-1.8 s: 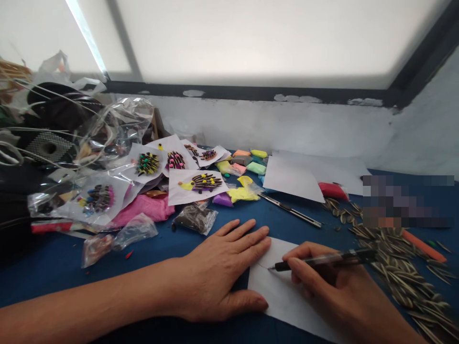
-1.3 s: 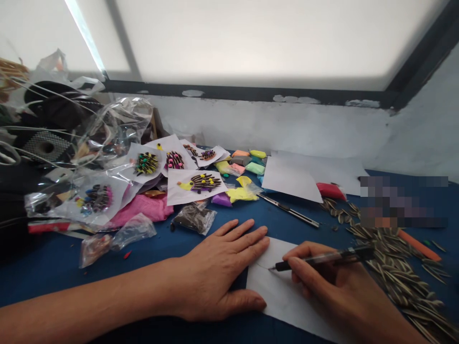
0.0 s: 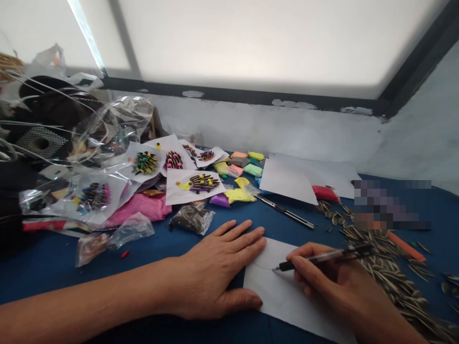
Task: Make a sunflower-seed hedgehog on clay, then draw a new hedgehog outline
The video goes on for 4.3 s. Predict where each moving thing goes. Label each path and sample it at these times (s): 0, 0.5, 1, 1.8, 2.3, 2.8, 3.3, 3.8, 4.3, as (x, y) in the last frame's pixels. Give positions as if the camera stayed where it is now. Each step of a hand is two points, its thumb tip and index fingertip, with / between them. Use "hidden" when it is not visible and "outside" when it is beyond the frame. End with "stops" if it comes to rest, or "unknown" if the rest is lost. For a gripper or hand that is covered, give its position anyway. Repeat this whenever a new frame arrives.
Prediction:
black and clear gel pen: (324, 258) (324, 259) (324, 259) (328, 255) (328, 256) (331, 253) (337, 254) (340, 258) (349, 257)
right hand: (289, 253)/(295, 277) (289, 253)/(292, 276) (289, 252)/(292, 275) (292, 247)/(297, 272) (292, 249)/(295, 268) (296, 246)/(299, 271) (301, 246)/(304, 272) (300, 247)/(306, 273) (309, 247)/(316, 276)

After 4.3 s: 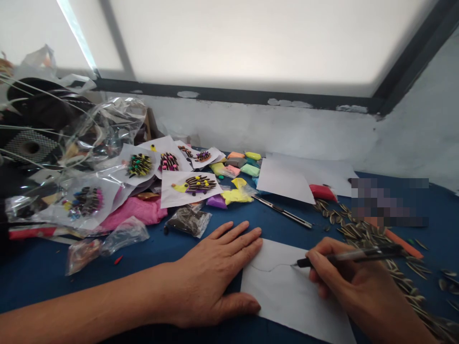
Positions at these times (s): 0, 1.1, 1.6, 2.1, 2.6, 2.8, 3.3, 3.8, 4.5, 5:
black and clear gel pen: (347, 257) (359, 271) (356, 275) (352, 276) (334, 291) (325, 297) (311, 292) (320, 292) (345, 285) (356, 278)
right hand: (307, 248)/(315, 277) (321, 269)/(345, 292) (322, 270)/(351, 296) (319, 273)/(347, 306) unknown

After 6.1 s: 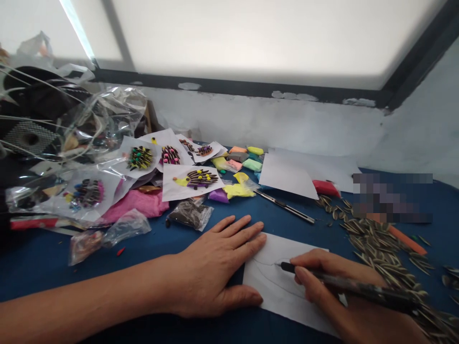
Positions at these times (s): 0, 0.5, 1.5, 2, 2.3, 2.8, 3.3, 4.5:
black and clear gel pen: (344, 286) (351, 288) (369, 275) (367, 272) (361, 278) (356, 286) (352, 294) (341, 291)
left hand: (263, 308)/(269, 240) (264, 306)/(267, 238) (262, 303)/(269, 240) (261, 299)/(272, 241) (260, 302)/(275, 251) stops
right hand: (299, 268)/(290, 275) (306, 268)/(300, 284) (314, 257)/(308, 256) (308, 256)/(308, 273) (304, 261)/(304, 277) (302, 266)/(298, 280) (298, 269)/(294, 284) (292, 274)/(289, 286)

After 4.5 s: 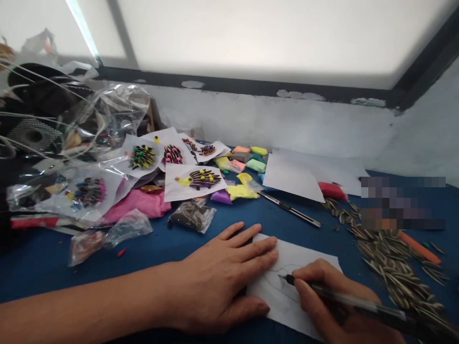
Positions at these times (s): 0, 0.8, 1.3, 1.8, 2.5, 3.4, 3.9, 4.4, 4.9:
black and clear gel pen: (351, 302) (366, 293) (362, 294) (364, 294) (360, 293) (368, 287) (368, 289) (368, 290) (371, 282)
right hand: (298, 282)/(295, 294) (310, 266)/(308, 275) (305, 270)/(304, 284) (308, 272)/(307, 287) (307, 270)/(305, 282) (311, 265)/(310, 280) (310, 267)/(311, 281) (309, 267)/(310, 281) (316, 262)/(316, 279)

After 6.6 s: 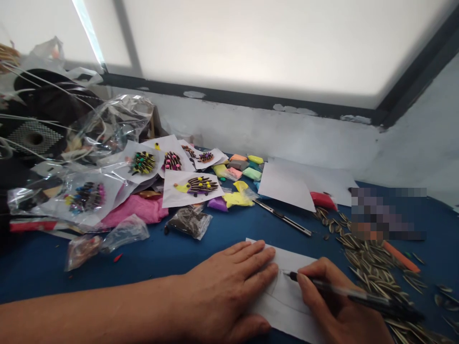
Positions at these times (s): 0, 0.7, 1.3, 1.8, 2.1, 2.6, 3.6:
black and clear gel pen: (349, 295) (359, 295) (357, 296) (365, 294) (361, 296) (365, 298) (368, 295)
right hand: (301, 274)/(302, 289) (308, 273)/(304, 284) (305, 275)/(303, 289) (313, 272)/(312, 285) (309, 273)/(309, 287) (310, 274)/(310, 291) (314, 272)/(314, 289)

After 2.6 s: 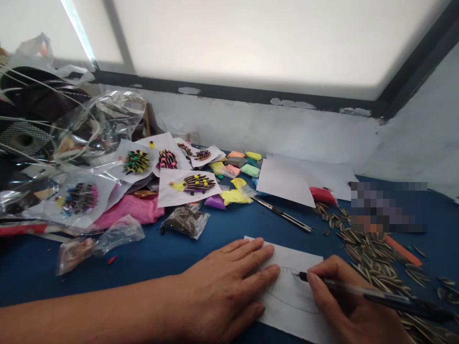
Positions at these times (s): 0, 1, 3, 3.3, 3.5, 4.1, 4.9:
black and clear gel pen: (367, 294) (371, 292) hidden hidden (362, 272) (362, 273) (351, 274)
left hand: (264, 316)/(283, 273) (265, 315)/(284, 273) (289, 301)/(289, 247) (289, 303)/(290, 247) (286, 301)/(288, 243) (288, 301)/(287, 246) (288, 301)/(287, 249)

